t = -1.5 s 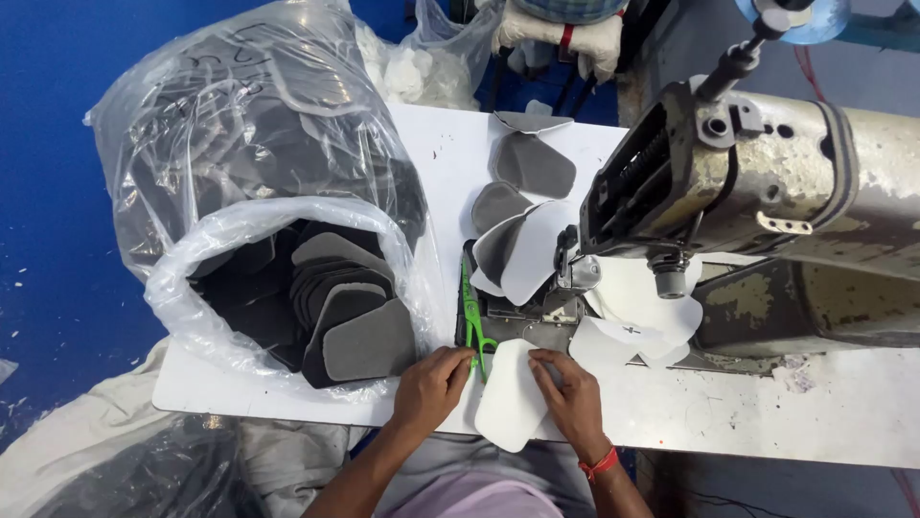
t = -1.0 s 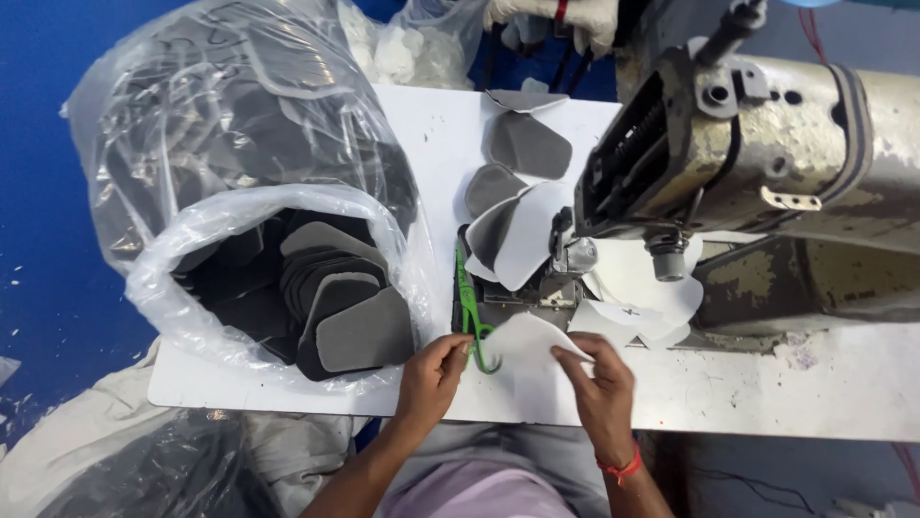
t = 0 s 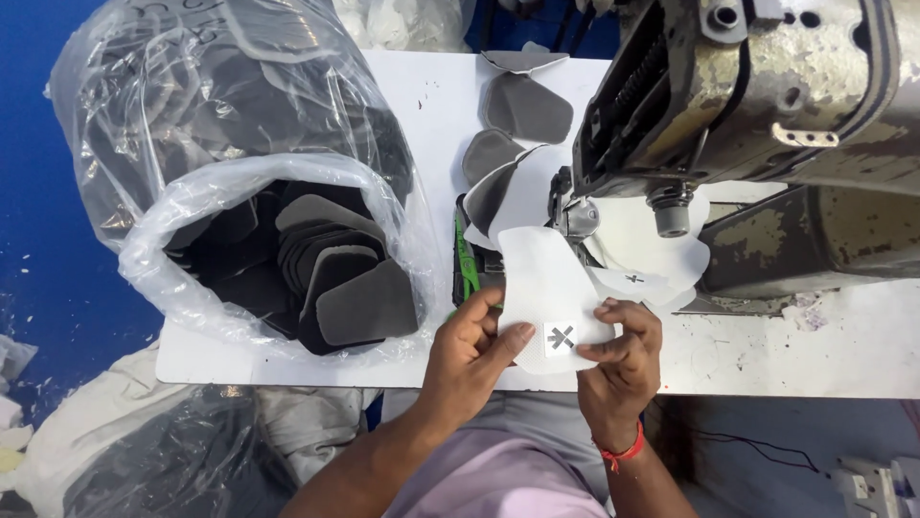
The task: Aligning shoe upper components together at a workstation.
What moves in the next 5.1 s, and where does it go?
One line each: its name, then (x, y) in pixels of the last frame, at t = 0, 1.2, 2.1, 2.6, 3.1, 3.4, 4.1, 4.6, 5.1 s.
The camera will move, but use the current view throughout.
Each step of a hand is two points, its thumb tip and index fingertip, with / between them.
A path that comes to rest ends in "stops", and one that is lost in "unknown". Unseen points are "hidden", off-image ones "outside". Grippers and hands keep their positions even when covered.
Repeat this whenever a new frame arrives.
white fabric shoe piece: (551, 302) (528, 339) (547, 385) (605, 336) (565, 339) (562, 343) (558, 339) (562, 340) (568, 354)
dark grey padded shoe piece: (367, 305) (378, 298) (525, 333) (496, 308) (553, 279) (553, 279) (553, 279) (561, 282) hidden
left hand: (528, 328)/(527, 299) (410, 328)/(391, 262) (536, 378)/(524, 323) (490, 285)/(496, 269) (519, 283)/(545, 290) (548, 317)/(562, 298) (538, 315)/(551, 283) (543, 317)/(558, 290) (552, 367)/(564, 275)
right hand: (574, 349)/(585, 355) (552, 347)/(566, 316) (559, 347)/(564, 357) (614, 342)/(627, 311) (579, 335)/(606, 289) (572, 338)/(595, 292) (587, 328)/(606, 284) (593, 323)/(614, 281) (566, 354)/(570, 336)

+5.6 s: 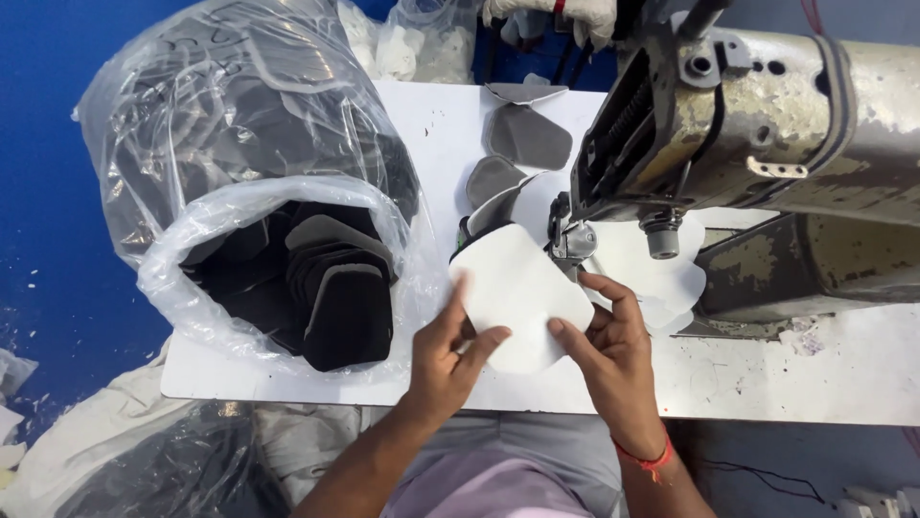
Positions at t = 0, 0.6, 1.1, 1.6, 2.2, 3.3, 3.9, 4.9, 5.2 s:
white fabric shoe piece: (519, 296) (510, 269) (507, 231) (505, 213) (508, 217) (494, 259) (486, 249) (522, 254) (521, 203)
left hand: (499, 330)/(449, 264) (520, 298)/(511, 250) (505, 258)/(515, 210) (502, 246)/(523, 199) (504, 235)/(522, 214) (514, 274)/(511, 246) (463, 254)/(461, 232) (536, 305)/(539, 273) (496, 252)/(515, 218)
right hand: (556, 325)/(581, 277) (566, 286)/(567, 264) (589, 281)/(590, 255) unknown

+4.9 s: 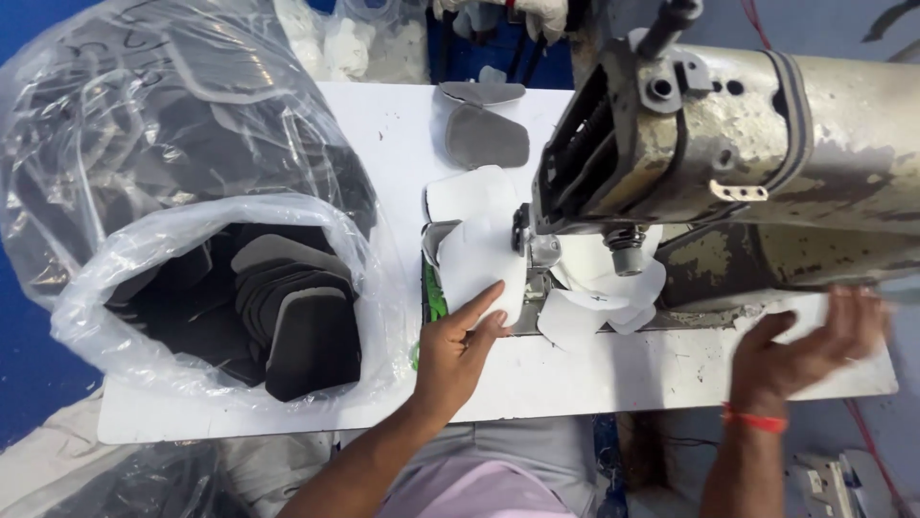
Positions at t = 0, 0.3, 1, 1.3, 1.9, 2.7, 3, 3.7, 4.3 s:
white fabric shoe piece: (483, 266) (480, 213) (481, 230) stops
white fabric shoe piece: hidden hidden (600, 267) (643, 278) (654, 323) (652, 353) (548, 357) (571, 359) (521, 375)
dark grey padded shoe piece: (313, 342) (313, 342) (280, 360) (278, 357) (288, 357) (268, 333) (340, 373) (454, 346) (500, 322)
left hand: (499, 320)/(501, 286) (456, 265)/(473, 230) (296, 354)/(282, 335) (316, 380)/(255, 352) (303, 379)/(269, 360) (263, 293)/(284, 271) (388, 354)/(390, 323) (443, 316)/(461, 297) (499, 347)/(517, 321)
right hand: (826, 315)/(845, 290) (761, 291)/(761, 269) (589, 240)/(612, 238) (664, 265)/(669, 236) (680, 308)/(677, 295) (675, 333)/(675, 313) (558, 371)/(554, 351) (588, 370)/(592, 337) (552, 364)/(562, 327)

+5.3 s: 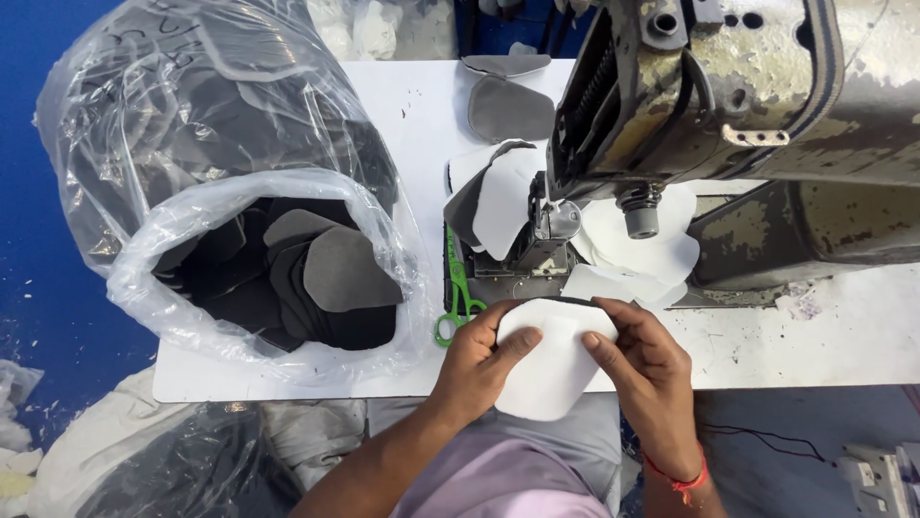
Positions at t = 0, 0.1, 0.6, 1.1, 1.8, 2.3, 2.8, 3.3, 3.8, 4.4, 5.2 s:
white fabric shoe piece: (551, 358) (550, 357) (504, 318) (469, 263) (464, 195) (468, 192) (471, 187) (450, 215) (453, 233) (453, 214) (465, 244)
left hand: (537, 335)/(544, 309) (549, 350)/(550, 303) (467, 304)/(434, 230) (496, 308)/(487, 264) (477, 250)/(490, 204) (478, 238)/(500, 191) (479, 229)/(497, 203) (479, 250)/(488, 226) (490, 259)/(489, 227) (432, 228)/(435, 213) (468, 295)/(478, 266)
right hand: (592, 341)/(599, 303) (587, 342)/(589, 306) (565, 336)/(571, 288) (532, 297)/(547, 250) (689, 266)/(693, 237) unknown

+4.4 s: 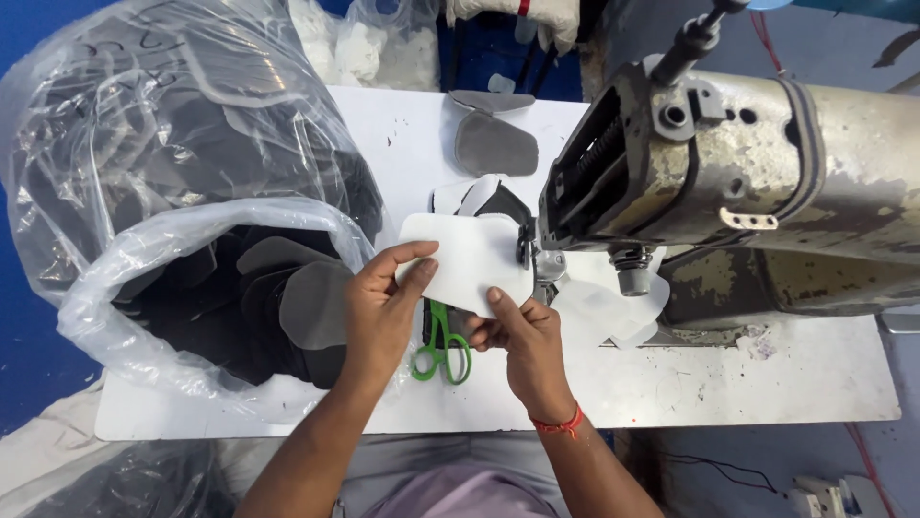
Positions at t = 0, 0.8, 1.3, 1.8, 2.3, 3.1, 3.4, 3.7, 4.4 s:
white fabric shoe piece: (466, 260) (474, 290) (486, 286) (503, 232) (497, 240) stops
white fabric shoe piece: (586, 312) (586, 312) (586, 312) (586, 312) (583, 312) (630, 476) (484, 377) (497, 439) (560, 415)
dark grey padded shoe piece: (315, 305) (315, 305) (315, 305) (315, 305) (315, 305) (323, 313) (404, 352) (512, 383) (522, 332)
left hand: (433, 264)/(436, 248) (465, 331)/(475, 303) (504, 330)/(513, 298) (477, 289)/(491, 263) (448, 381)/(456, 365) (317, 334)/(269, 295) (431, 357)/(394, 290) (484, 341)/(450, 267) (503, 318)/(522, 308)
right hand: (496, 293)/(481, 317) (528, 292)/(515, 296) (856, 347)/(888, 317) (734, 336)/(740, 317) (595, 300)/(620, 281) (622, 404)/(609, 383) (482, 419)/(501, 356) (540, 370)/(541, 351) (595, 375)/(610, 339)

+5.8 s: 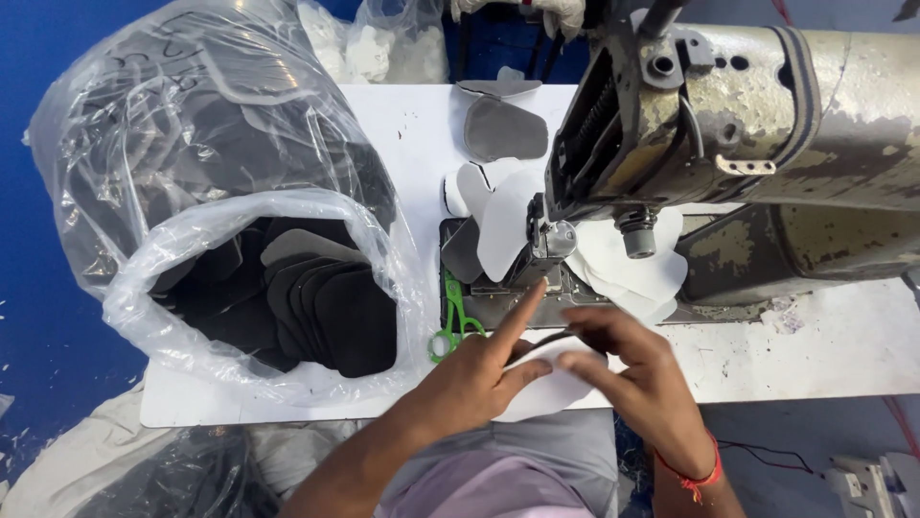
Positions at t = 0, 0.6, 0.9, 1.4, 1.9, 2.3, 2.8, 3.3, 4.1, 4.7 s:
white fabric shoe piece: (549, 378) (502, 294) (480, 285) (484, 236) (477, 223) (476, 216) (473, 218) (458, 247) (457, 250) (486, 273)
left hand: (544, 361)/(532, 274) (478, 322)/(437, 266) (495, 324)/(484, 281) (490, 272)/(491, 226) (477, 261)/(493, 214) (475, 254)/(491, 207) (467, 244)/(486, 208) (478, 277)/(484, 252) (442, 269)/(441, 242) (508, 326)/(512, 295)
right hand: (571, 349)/(571, 314) (534, 319)/(559, 265) (526, 311)/(544, 265) (543, 266)/(540, 253) (859, 321)/(885, 326) (735, 290)/(724, 287) (481, 269)/(470, 288) (517, 267)/(509, 294) (512, 266)/(501, 282) (657, 295)/(646, 288)

